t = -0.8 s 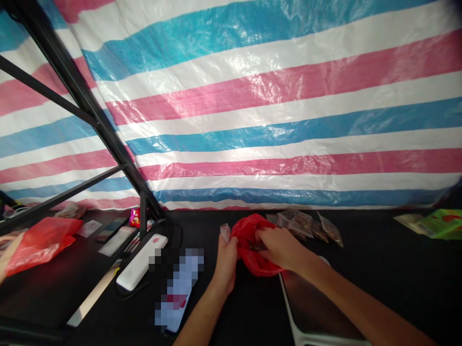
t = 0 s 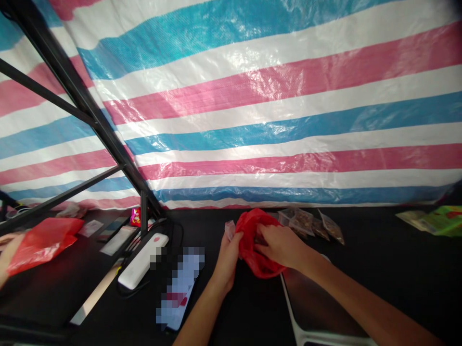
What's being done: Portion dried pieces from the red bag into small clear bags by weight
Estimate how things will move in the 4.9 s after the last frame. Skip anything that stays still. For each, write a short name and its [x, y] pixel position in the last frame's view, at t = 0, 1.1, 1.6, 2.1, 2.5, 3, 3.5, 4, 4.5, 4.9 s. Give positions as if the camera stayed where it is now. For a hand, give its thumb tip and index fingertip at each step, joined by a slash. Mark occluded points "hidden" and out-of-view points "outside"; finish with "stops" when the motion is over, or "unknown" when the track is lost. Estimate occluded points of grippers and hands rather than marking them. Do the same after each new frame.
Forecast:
red plastic bag: [258, 244] [260, 256] [260, 256] [260, 256] [262, 249] [260, 246] [257, 245] [259, 248] [259, 248] [255, 241]
small clear zip bag of dried pieces: [230, 232] [238, 237] [244, 244] [232, 239] [242, 245] [239, 255] [238, 256] [240, 240] [242, 241] [238, 256]
small clear scoop cup: [258, 240] [249, 229] [247, 238] [246, 224] [260, 237] [260, 236] [261, 237] [251, 228] [244, 229] [261, 234]
left hand: [245, 231]/[244, 224] [248, 236]/[239, 222] [254, 239]/[247, 223] [239, 231]/[231, 221] [249, 241]/[239, 229] [247, 240]/[246, 241] [246, 237]/[245, 235] [248, 235]/[238, 221] [248, 235]/[237, 218] [246, 240]/[235, 225]
right hand: [257, 245]/[260, 241] [254, 236]/[247, 229] [260, 238]/[235, 234] [254, 229]/[242, 221] [266, 239]/[261, 236] [267, 240]/[257, 232] [266, 242]/[260, 239] [256, 233]/[249, 230] [255, 228]/[239, 221] [267, 238]/[259, 235]

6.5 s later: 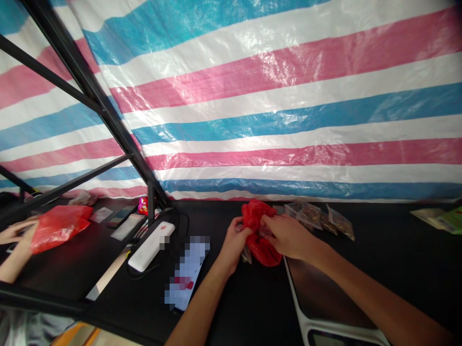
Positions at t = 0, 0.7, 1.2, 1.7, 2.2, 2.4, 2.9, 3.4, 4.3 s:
small clear scoop cup: [265, 231] [265, 230] [267, 235] [268, 235] [266, 236] [265, 236] [267, 244] [264, 236] [266, 240]
left hand: [254, 231]/[249, 220] [254, 228]/[248, 219] [252, 226]/[246, 220] [251, 228]/[246, 220] [254, 228]/[245, 219] [255, 229]/[245, 218] [246, 221]/[242, 215] [253, 230]/[242, 217] [255, 239]/[245, 215]
right hand: [268, 234]/[266, 231] [268, 232]/[266, 227] [275, 240]/[270, 236] [272, 239]/[267, 233] [272, 242]/[267, 236] [272, 242]/[267, 236] [275, 250]/[268, 246] [269, 244]/[265, 239] [276, 248]/[266, 242]

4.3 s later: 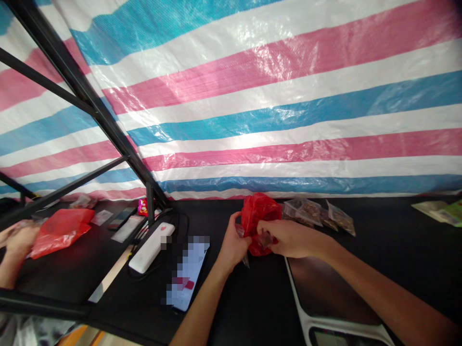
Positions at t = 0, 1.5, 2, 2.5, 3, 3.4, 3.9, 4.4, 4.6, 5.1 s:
red plastic bag: [260, 223] [258, 222] [261, 223] [261, 224] [260, 224] [252, 220] [252, 220] [252, 220] [252, 220] [257, 240]
small clear zip bag of dried pieces: [243, 244] [242, 243] [243, 244] [243, 244] [243, 244] [239, 229] [246, 229] [240, 226] [235, 226] [237, 231]
small clear scoop cup: [266, 237] [265, 233] [265, 231] [264, 234] [263, 231] [259, 220] [247, 221] [259, 208] [264, 225] [253, 233]
left hand: [255, 237]/[244, 213] [253, 236]/[242, 212] [256, 240]/[243, 212] [251, 235]/[243, 215] [250, 232]/[242, 215] [243, 223]/[234, 206] [253, 226]/[243, 205] [248, 221]/[237, 205] [243, 220]/[232, 207] [241, 228]/[238, 218]
right hand: [276, 245]/[265, 240] [264, 235]/[262, 232] [270, 236]/[261, 234] [270, 242]/[261, 237] [267, 238]/[259, 232] [262, 222]/[259, 219] [257, 222]/[239, 218] [262, 213]/[252, 206] [269, 225]/[258, 225] [262, 234]/[247, 232]

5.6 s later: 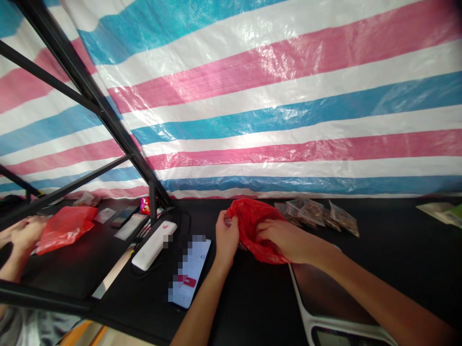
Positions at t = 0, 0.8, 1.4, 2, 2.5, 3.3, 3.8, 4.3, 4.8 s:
red plastic bag: [256, 230] [251, 224] [250, 214] [248, 223] [253, 234] [249, 228] stops
small clear zip bag of dried pieces: [229, 222] [222, 221] [244, 226] [315, 267] [315, 267] [315, 267] [315, 267] [300, 255] [266, 235]
left hand: [237, 215]/[237, 216] [228, 213]/[222, 205] [258, 230]/[240, 205] [252, 232]/[258, 229] [247, 225]/[242, 218] [245, 220]/[246, 218] [243, 220]/[245, 217] [251, 221]/[249, 217] [263, 222]/[276, 229]
right hand: [269, 240]/[255, 248] [266, 228]/[260, 225] [253, 227]/[250, 228] [323, 246]/[312, 243] [282, 239]/[277, 248] [303, 239]/[299, 237] [302, 239]/[298, 234] [294, 238]/[298, 239] [270, 219]/[263, 214]

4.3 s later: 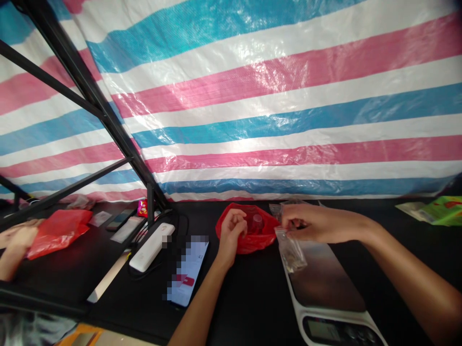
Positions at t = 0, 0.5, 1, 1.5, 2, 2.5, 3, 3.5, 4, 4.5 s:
small clear zip bag of dried pieces: [291, 250] [260, 233] [258, 232] [257, 229] [262, 231] [262, 233] [278, 207] [300, 210] stops
left hand: [247, 220]/[245, 217] [258, 221]/[270, 228] [256, 218]/[259, 222] [254, 218]/[252, 218] [259, 222]/[258, 221] [260, 223]/[258, 223] [247, 219]/[253, 220] [248, 231]/[256, 233] [237, 229]/[236, 217] [234, 229]/[240, 224]
right hand: [286, 235]/[290, 237] [264, 218]/[258, 213] [261, 220]/[253, 212] [263, 216]/[253, 205] [268, 219]/[252, 206] [263, 223]/[248, 210] [281, 198]/[269, 190] [309, 205]/[300, 200] [264, 242]/[274, 242] [271, 236]/[259, 224]

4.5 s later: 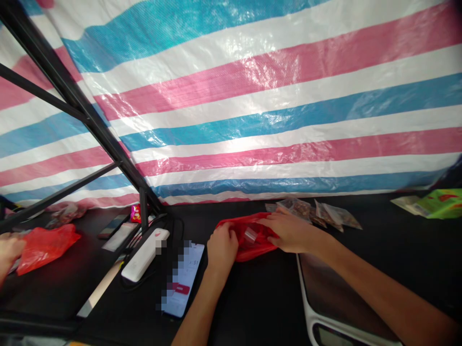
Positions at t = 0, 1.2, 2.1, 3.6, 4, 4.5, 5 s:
red plastic bag: [247, 237] [228, 233] stops
small clear scoop cup: [250, 235] [250, 235] [250, 235] hidden [237, 233] [268, 222] [321, 239]
empty small clear zip bag: hidden [309, 205] [286, 212] [255, 229] [224, 216] [229, 218] [249, 226]
left hand: [230, 232]/[236, 227] [257, 242]/[267, 243] [276, 231]/[278, 231] [249, 225]/[250, 237] [220, 214]/[223, 223] [227, 222]/[230, 229] [250, 233]/[252, 243]
right hand: [268, 237]/[255, 225] [310, 208]/[310, 201] [295, 218]/[295, 207] [274, 246]/[263, 239] [242, 233]/[239, 232] [273, 226]/[276, 228] [313, 218]/[313, 216]

